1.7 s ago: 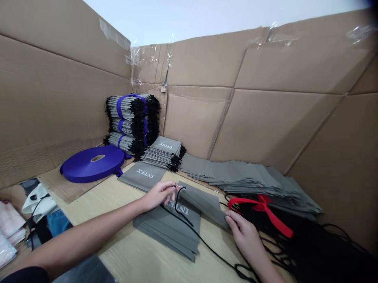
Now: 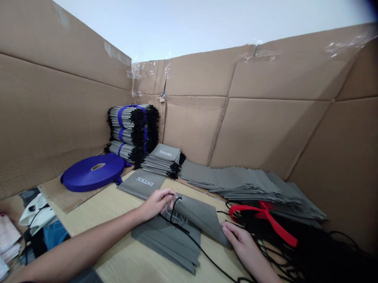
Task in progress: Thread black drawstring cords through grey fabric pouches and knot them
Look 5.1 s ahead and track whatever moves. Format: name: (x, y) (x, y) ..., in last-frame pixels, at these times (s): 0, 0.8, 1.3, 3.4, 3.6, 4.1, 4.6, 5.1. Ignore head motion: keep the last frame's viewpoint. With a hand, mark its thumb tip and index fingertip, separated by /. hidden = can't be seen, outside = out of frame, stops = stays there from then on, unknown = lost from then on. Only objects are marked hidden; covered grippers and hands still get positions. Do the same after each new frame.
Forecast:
grey INTEX fabric pouch: (200, 215) (196, 211) (196, 207) (179, 208) (179, 208) (182, 207) (184, 206) (185, 211)
black drawstring cord: (189, 236) (192, 236) (195, 243) (217, 235) (217, 235) (217, 235) (213, 237) (196, 231)
long metal threading needle: (178, 197) (173, 192) (170, 196) hidden (248, 232) (257, 241) (269, 237) (250, 240)
left hand: (175, 195)/(176, 199) (172, 186)/(173, 192) (154, 173)/(150, 165) (173, 209)/(161, 216) (174, 212)/(162, 218) (181, 231)/(181, 202) (189, 215)/(185, 219) (186, 213)/(181, 213)
right hand: (221, 225)/(216, 230) (219, 229)/(218, 234) (228, 222)/(226, 232) unknown

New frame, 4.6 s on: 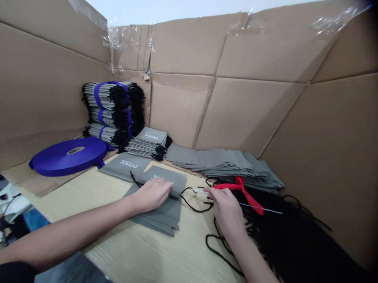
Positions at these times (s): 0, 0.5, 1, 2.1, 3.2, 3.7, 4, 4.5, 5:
grey INTEX fabric pouch: (167, 182) (166, 187) (164, 188) (167, 193) (167, 194) (167, 193) (168, 195) stops
black drawstring cord: (189, 205) (172, 201) (168, 197) (181, 215) (184, 209) (182, 211) stops
long metal threading needle: (237, 202) (220, 205) (213, 206) (212, 210) (217, 205) (203, 209) (212, 213) (217, 216) (217, 216)
left hand: (170, 190)/(167, 194) (167, 188)/(163, 188) (165, 186)/(158, 186) (168, 190)/(157, 198) (168, 189)/(164, 196) stops
right hand: (213, 195)/(204, 194) (204, 197)/(195, 192) (197, 201)/(188, 195) (202, 208)/(186, 201) (201, 201)/(186, 195) (198, 206)/(186, 200) (188, 208)/(185, 205) (191, 206)/(188, 206) (191, 207)/(189, 205)

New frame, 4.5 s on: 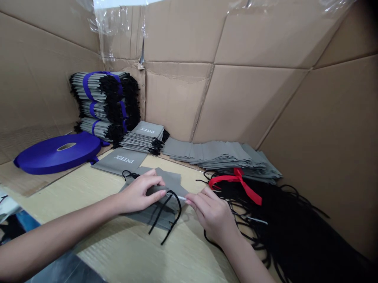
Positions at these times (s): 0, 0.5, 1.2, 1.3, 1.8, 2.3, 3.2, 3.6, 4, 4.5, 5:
long metal threading needle: (216, 208) (216, 208) (218, 209) (219, 209) (223, 212) (209, 211) (209, 210) (203, 207) (200, 206) stops
left hand: (165, 192)/(163, 192) (165, 191)/(163, 192) (165, 191)/(163, 193) (165, 191)/(163, 192) (167, 192)/(164, 192) (165, 192)/(159, 192) (160, 181)/(162, 185) stops
right hand: (189, 199)/(186, 199) (189, 201)/(187, 199) (189, 199)/(187, 197) (189, 200)/(187, 197) (189, 200)/(186, 197) (186, 200)/(181, 196) (187, 198)/(182, 192) (185, 199)/(179, 194) (185, 199)/(179, 195) stops

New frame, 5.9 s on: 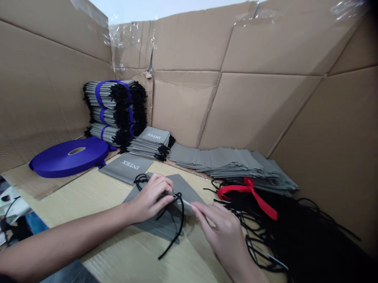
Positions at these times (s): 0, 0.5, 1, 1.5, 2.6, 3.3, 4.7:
left hand: (172, 196)/(171, 197) (167, 190)/(167, 198) (169, 191)/(168, 201) (169, 192)/(168, 200) (174, 199)/(171, 199) (167, 193)/(169, 199) (172, 197)/(172, 201)

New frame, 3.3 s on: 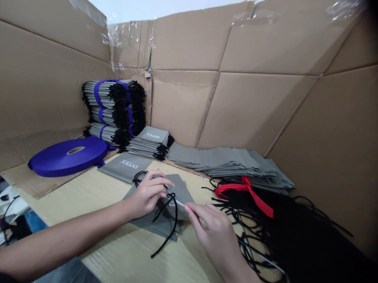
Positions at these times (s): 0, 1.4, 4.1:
grey INTEX fabric pouch: (171, 204) (172, 205) (164, 184)
black drawstring cord: (176, 215) (177, 215) (185, 213)
long metal threading needle: (219, 228) (221, 231) (193, 204)
left hand: (165, 191)/(167, 198) (170, 195)/(170, 199) (173, 199)/(174, 192)
right hand: (190, 208)/(183, 209) (190, 208)/(184, 209) (196, 203)/(198, 217)

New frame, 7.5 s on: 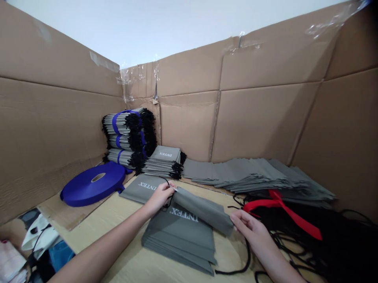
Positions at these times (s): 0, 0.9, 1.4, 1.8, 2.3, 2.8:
grey INTEX fabric pouch: (203, 210) (213, 202) (209, 206) (206, 208) (207, 208) (206, 212)
black drawstring cord: (248, 252) (174, 183) (169, 178) (170, 189) (166, 185) (165, 195)
long metal threading needle: (174, 189) (185, 178) (178, 184) (177, 197) (177, 193) (175, 201)
left hand: (175, 187)/(175, 189) (171, 186)/(169, 187) (165, 175)/(168, 177) (167, 176)/(168, 183) (156, 171)/(160, 174) (156, 174)/(161, 178)
right hand: (230, 213)/(233, 224) (239, 209)/(239, 216) (239, 211)/(239, 219) (237, 216)/(237, 220) (238, 214)/(237, 218) (238, 215)/(241, 224)

